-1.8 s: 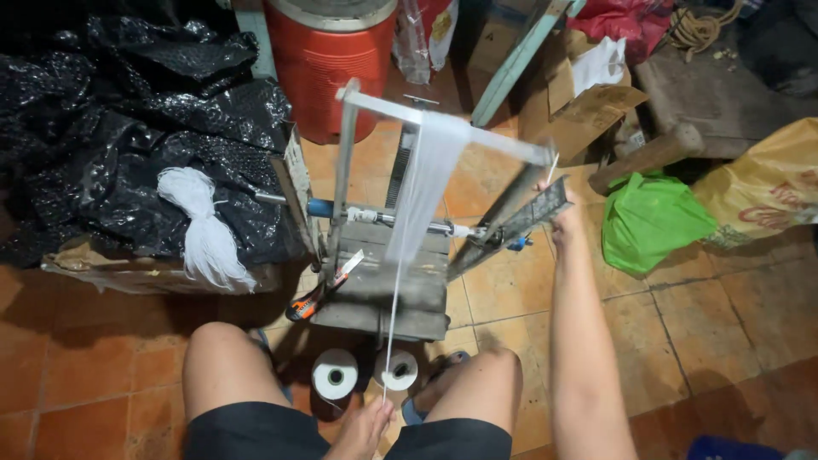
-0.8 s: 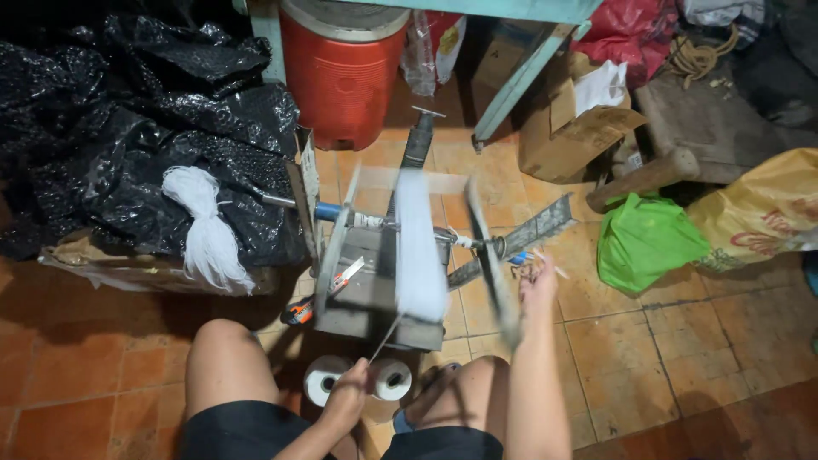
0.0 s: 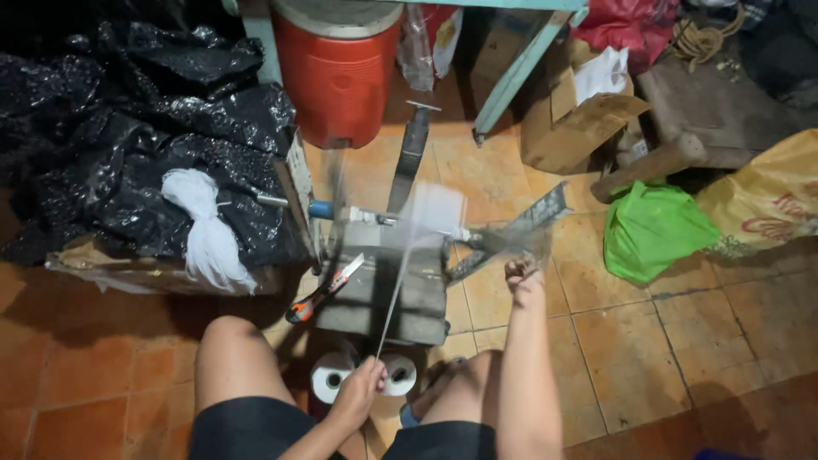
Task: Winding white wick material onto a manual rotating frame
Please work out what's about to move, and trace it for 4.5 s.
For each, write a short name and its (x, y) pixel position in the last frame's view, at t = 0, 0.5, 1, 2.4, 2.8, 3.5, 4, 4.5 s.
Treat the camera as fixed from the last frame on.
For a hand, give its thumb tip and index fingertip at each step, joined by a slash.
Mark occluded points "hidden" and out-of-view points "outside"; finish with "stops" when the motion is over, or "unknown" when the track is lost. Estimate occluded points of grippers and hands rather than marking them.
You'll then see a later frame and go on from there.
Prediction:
rotating metal winding frame: (432, 217) (435, 206) (412, 245) (413, 226) (425, 201) (420, 208) (415, 247) (420, 231)
white wick strand: (389, 317) (386, 318) (380, 344) (376, 352) (379, 322) (374, 337) (380, 330) (382, 310)
thin white crank handle: (524, 266) (583, 189) (582, 272) (564, 292) (577, 192) (578, 198) (568, 269) (531, 263)
right hand: (531, 251)/(531, 266) (566, 209)/(566, 198) (588, 271)/(575, 268) (573, 295)/(566, 289) (569, 197)/(565, 206) (566, 205)/(563, 216) (578, 262)/(561, 263) (529, 253)/(531, 257)

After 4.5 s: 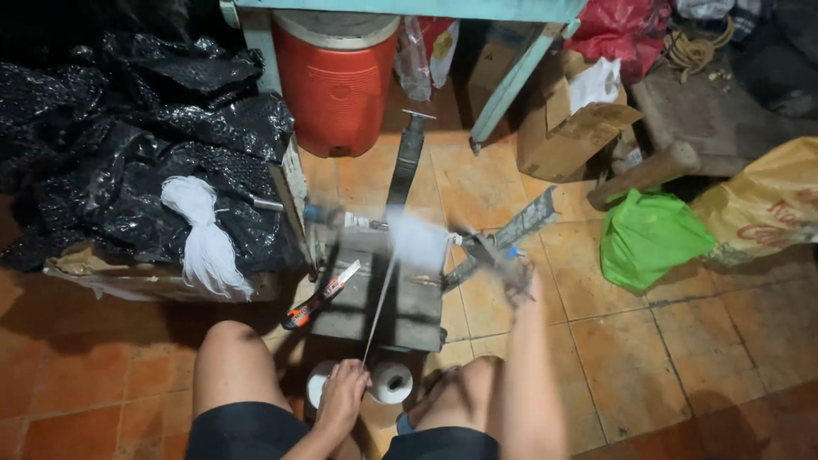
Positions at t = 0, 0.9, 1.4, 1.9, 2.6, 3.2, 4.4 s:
rotating metal winding frame: (417, 239) (405, 241) (406, 242) (425, 217) (432, 233) (414, 251) (415, 212)
white wick strand: (377, 317) (366, 361) (371, 348) (381, 313) (385, 315) (381, 334) (376, 334)
thin white crank handle: (527, 271) (551, 305) (532, 252) (578, 209) (564, 214) (574, 272) (557, 222)
left hand: (361, 384)/(364, 381) (370, 377)/(368, 381) (364, 377)/(364, 376) (370, 374)/(371, 384) (366, 378)/(367, 379) (373, 377)/(371, 379) (374, 365)/(375, 379)
right hand: (524, 262)/(526, 265) (535, 303)/(542, 297) (527, 254)/(533, 253) (579, 208)/(564, 214) (571, 209)/(559, 213) (590, 267)/(577, 277) (535, 220)/(535, 211)

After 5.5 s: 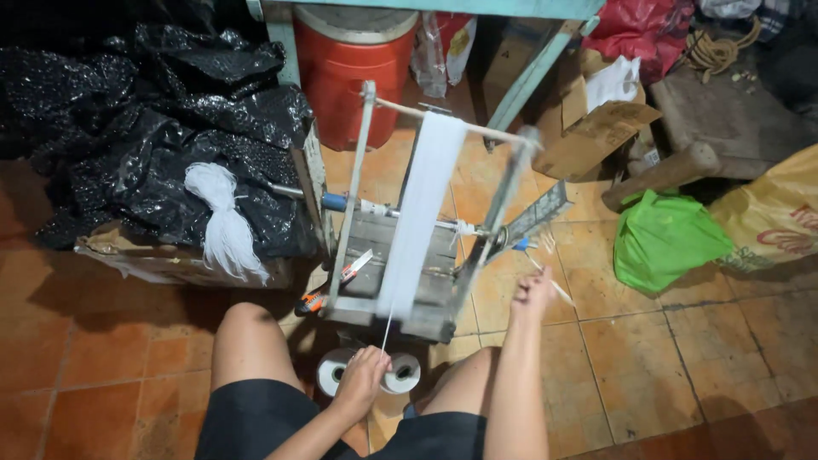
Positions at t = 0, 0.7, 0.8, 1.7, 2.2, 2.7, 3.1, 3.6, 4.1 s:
rotating metal winding frame: (421, 217) (429, 212) (418, 227) (418, 241) (415, 237) (426, 234) (416, 236) (434, 206) (415, 228)
white wick strand: (386, 333) (396, 323) (390, 347) (397, 350) (399, 340) (412, 316) (405, 332) (416, 304) (404, 350)
thin white crank handle: (552, 282) (540, 272) (552, 297) (579, 276) (537, 250) (580, 224) (527, 261) (585, 212) (576, 290)
left hand: (385, 361)/(388, 373) (392, 364)/(392, 378) (390, 364)/(392, 379) (390, 371)/(394, 383) (392, 368)/(395, 376) (395, 364)/(397, 372) (398, 364)/(398, 376) (400, 365)/(401, 380) (404, 367)/(402, 383)
right hand: (544, 265)/(541, 276) (544, 267)/(543, 265) (553, 286)/(546, 285) (569, 263)/(558, 268) (537, 239)/(537, 240) (575, 225)/(563, 241) (527, 243)/(532, 251) (573, 215)/(565, 218) (550, 269)/(547, 273)

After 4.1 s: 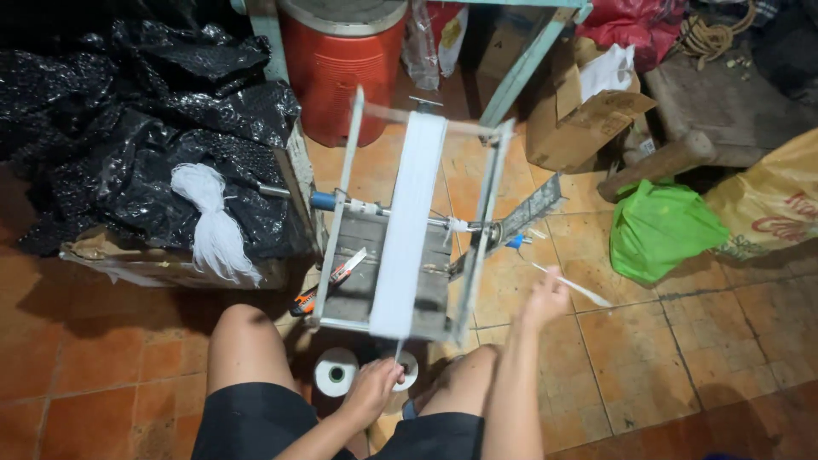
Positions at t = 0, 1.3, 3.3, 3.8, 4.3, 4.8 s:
rotating metal winding frame: (409, 225) (413, 237) (416, 207) (416, 208) (418, 232) (411, 222)
white wick strand: (399, 350) (398, 351) (382, 344) (398, 317) (421, 324) (403, 323)
thin white crank handle: (573, 285) (540, 284) (504, 305) (509, 313) (587, 193) (562, 296)
left hand: (399, 367)/(398, 383) (393, 399)/(392, 405) outside (410, 327)/(395, 315) (408, 366)/(411, 371) (400, 354)/(400, 369)
right hand: (546, 264)/(543, 268) (535, 267)/(521, 269) (503, 283)/(496, 292) (509, 291)/(498, 302) (575, 196)/(564, 214) (561, 281)/(546, 283)

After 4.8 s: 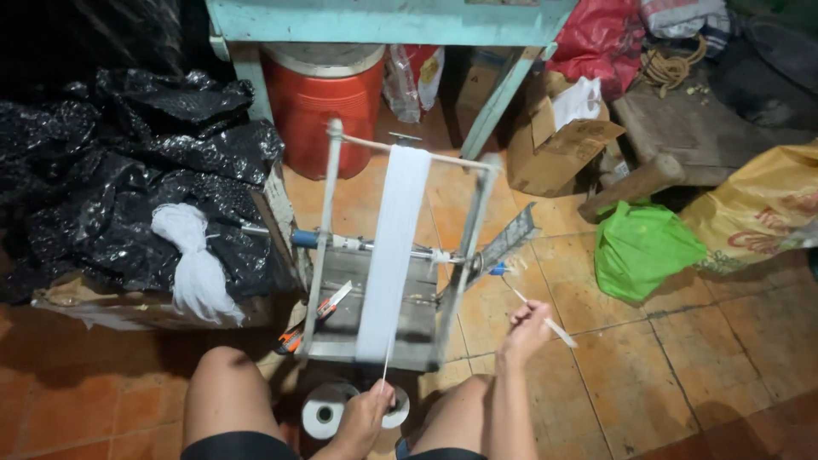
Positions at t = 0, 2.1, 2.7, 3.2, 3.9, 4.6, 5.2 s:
rotating metal winding frame: (394, 253) (393, 248) (404, 239) (399, 240) (403, 228) (404, 222) (399, 265)
white wick strand: (387, 358) (385, 372) (400, 339) (392, 363) (395, 338) (395, 338) (400, 360)
thin white crank handle: (546, 321) (528, 304) (506, 281) (540, 222) (547, 209) (542, 204) (552, 270)
right hand: (545, 306)/(530, 308) (521, 291)/(521, 297) (497, 279)/(498, 278) (526, 246)/(526, 244) (538, 238)/(536, 226) (530, 238)/(527, 225) (550, 265)/(532, 264)

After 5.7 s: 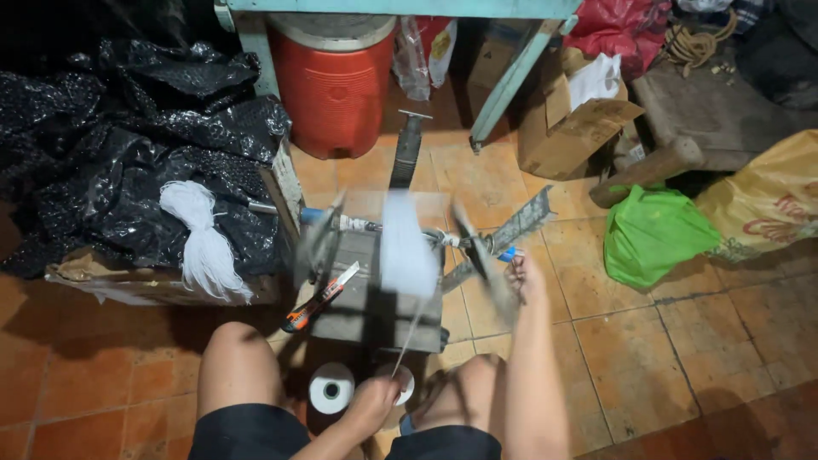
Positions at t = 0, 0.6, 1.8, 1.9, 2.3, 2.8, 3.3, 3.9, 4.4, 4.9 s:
rotating metal winding frame: (405, 245) (418, 222) (415, 246) (418, 241) (426, 234) (416, 223) stops
white wick strand: (408, 339) (406, 295) (278, 338) (256, 349) (308, 381) (370, 419) (389, 349) (348, 382) (362, 402) (369, 401)
thin white crank handle: (521, 259) (577, 209) (520, 278) (517, 278) (511, 278) (502, 277) (491, 276) stops
left hand: (403, 378)/(401, 395) (393, 342)/(397, 355) (231, 358)/(232, 362) (200, 360)/(204, 366) (271, 402)/(265, 404) (349, 457)/outside (360, 421)/(357, 422) (352, 428)/(347, 431) (328, 401)/(328, 403) (326, 358)/(326, 360)
right hand: (520, 242)/(520, 252) (551, 224)/(548, 225) (529, 275)/(530, 265) (525, 262)/(543, 247) (517, 269)/(527, 264) (433, 369)/(436, 388) (362, 376)/(359, 376) (377, 396)/(366, 408) (383, 355)/(385, 381) (397, 372)/(391, 391)

